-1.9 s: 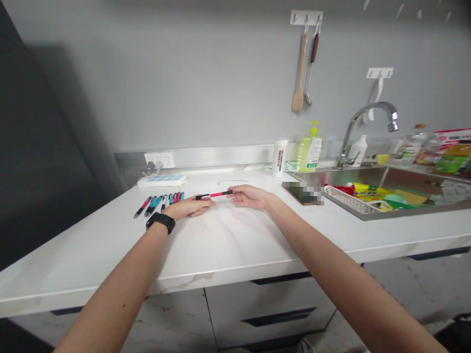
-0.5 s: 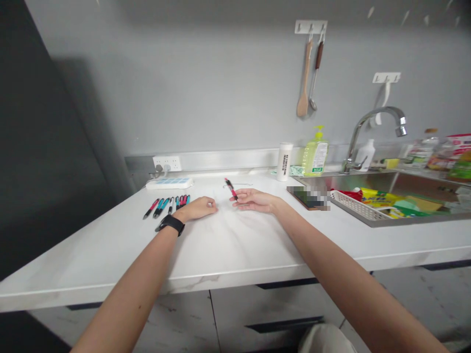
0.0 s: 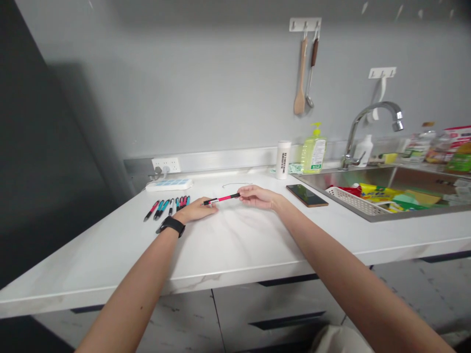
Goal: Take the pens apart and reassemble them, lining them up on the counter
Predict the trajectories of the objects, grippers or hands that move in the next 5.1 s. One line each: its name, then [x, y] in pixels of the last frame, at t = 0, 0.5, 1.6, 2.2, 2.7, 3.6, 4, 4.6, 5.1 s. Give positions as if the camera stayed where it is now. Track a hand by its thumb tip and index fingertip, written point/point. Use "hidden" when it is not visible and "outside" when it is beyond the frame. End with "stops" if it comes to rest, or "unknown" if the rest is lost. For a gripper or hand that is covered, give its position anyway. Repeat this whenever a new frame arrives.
pink pen barrel with black clicker: [220, 199] [224, 201] [230, 190] [237, 187] [229, 189] [233, 193] stops
black pen grip section: [235, 195] [239, 201] [237, 183] [225, 190] [220, 188] [221, 194] [219, 201] [221, 202] [220, 208]
right hand: [239, 197]/[238, 193] [242, 200]/[237, 194] [231, 197]/[229, 197] [235, 187]/[236, 187] [237, 191]/[237, 189] [240, 196]/[240, 189] [240, 196]/[239, 188] [238, 187]/[239, 188] [237, 190]/[239, 187]

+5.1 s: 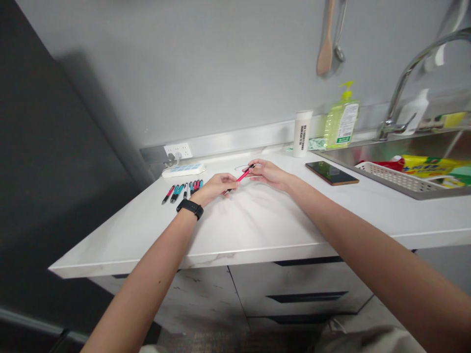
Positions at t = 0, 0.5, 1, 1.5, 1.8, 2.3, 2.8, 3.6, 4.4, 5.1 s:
pink pen barrel with black clicker: [245, 174] [253, 172] [256, 176] [256, 172] [256, 172] [252, 173] [243, 176] [253, 179] [242, 178] [240, 179]
left hand: [241, 183]/[238, 185] [234, 190]/[234, 189] [226, 191]/[229, 191] [226, 191]/[229, 191] [226, 191]/[228, 190] [226, 190]/[227, 190] [219, 195]/[219, 194] [222, 190]/[220, 191] stops
right hand: [248, 171]/[250, 167] [256, 170]/[258, 163] [257, 173]/[257, 166] [259, 169]/[259, 163] [258, 169]/[259, 163] [255, 170]/[258, 165] [252, 174]/[252, 172] [253, 177]/[251, 171] [255, 183]/[250, 171] [252, 183]/[252, 175]

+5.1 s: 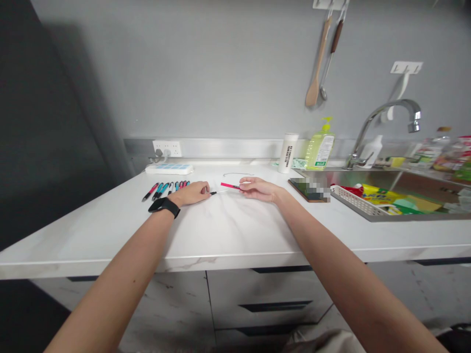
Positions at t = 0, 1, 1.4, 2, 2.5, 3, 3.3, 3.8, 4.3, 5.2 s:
pink pen barrel with black clicker: [230, 185] [241, 186] [240, 189] [234, 190] [231, 187] [232, 189] [238, 191] [241, 190] [231, 190] [231, 186]
right hand: [241, 191]/[242, 184] [242, 184]/[243, 180] [242, 180]/[244, 180] [242, 189]/[241, 181] [241, 184]/[241, 181] [242, 187]/[241, 180] [242, 185]/[241, 181] [242, 184]/[240, 181] [241, 185]/[240, 182] [241, 190]/[239, 182]

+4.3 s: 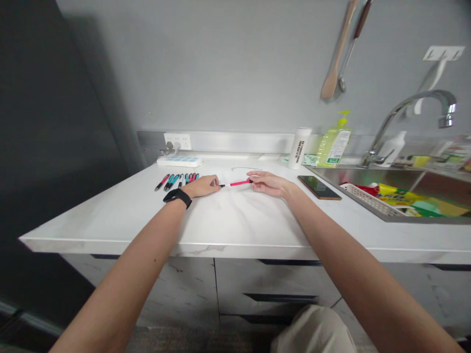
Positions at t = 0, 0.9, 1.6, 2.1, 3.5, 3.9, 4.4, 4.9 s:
pink pen barrel with black clicker: [240, 182] [240, 179] [243, 177] [239, 177] [254, 182] [262, 182] [272, 182] [272, 182]
black pen grip section: [222, 185] [220, 185] [221, 186] [221, 186] [230, 179] [232, 179] [233, 181] [226, 187]
thin white ink refill: [231, 184] [231, 185] [231, 185] [231, 185] [240, 174] [241, 173] [248, 171] [250, 176]
left hand: [220, 188]/[218, 187] [220, 188]/[218, 187] [219, 188]/[217, 188] [219, 188]/[217, 188] [228, 181]/[231, 183] [232, 182]/[233, 183] [231, 184]/[231, 187] [224, 189]/[225, 191]
right hand: [250, 179]/[249, 176] [250, 184]/[247, 176] [250, 187]/[250, 177] [248, 182]/[248, 177] [254, 186]/[249, 179] [238, 178]/[238, 180] [247, 170]/[247, 170] [250, 174]/[250, 173]

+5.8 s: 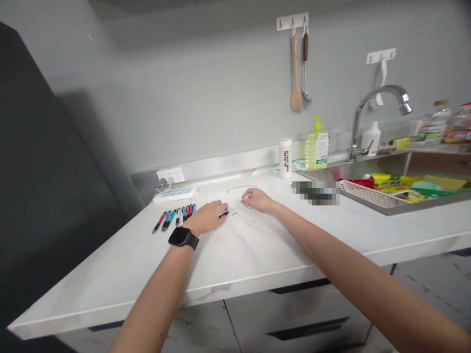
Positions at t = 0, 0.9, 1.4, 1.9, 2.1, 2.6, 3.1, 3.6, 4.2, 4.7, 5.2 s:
pink pen barrel with black clicker: hidden [249, 195] [239, 196] [237, 200] [234, 200] [238, 194] [233, 198] [244, 198] [234, 198] [236, 200] [235, 195]
left hand: [224, 216]/[227, 213] [221, 216]/[222, 216] [221, 216]/[217, 221] stops
right hand: [242, 203]/[243, 199] [254, 199]/[249, 197] [245, 194]/[243, 192] [245, 198]/[243, 192] [245, 200]/[244, 192] [247, 205]/[245, 194] [243, 199]/[244, 193] [244, 195]/[245, 193] [245, 200]/[244, 192] stops

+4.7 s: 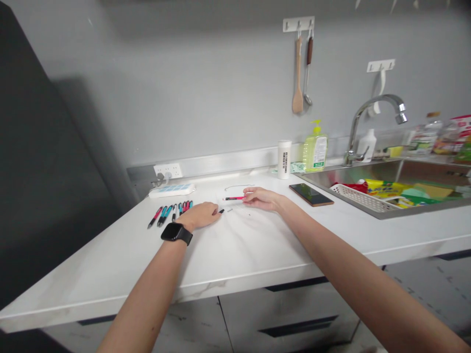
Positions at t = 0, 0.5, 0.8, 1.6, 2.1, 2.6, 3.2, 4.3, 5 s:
left hand: [219, 214]/[214, 219] [219, 214]/[214, 218] [218, 214]/[213, 219] [207, 211]/[204, 215] [208, 212]/[205, 215] stops

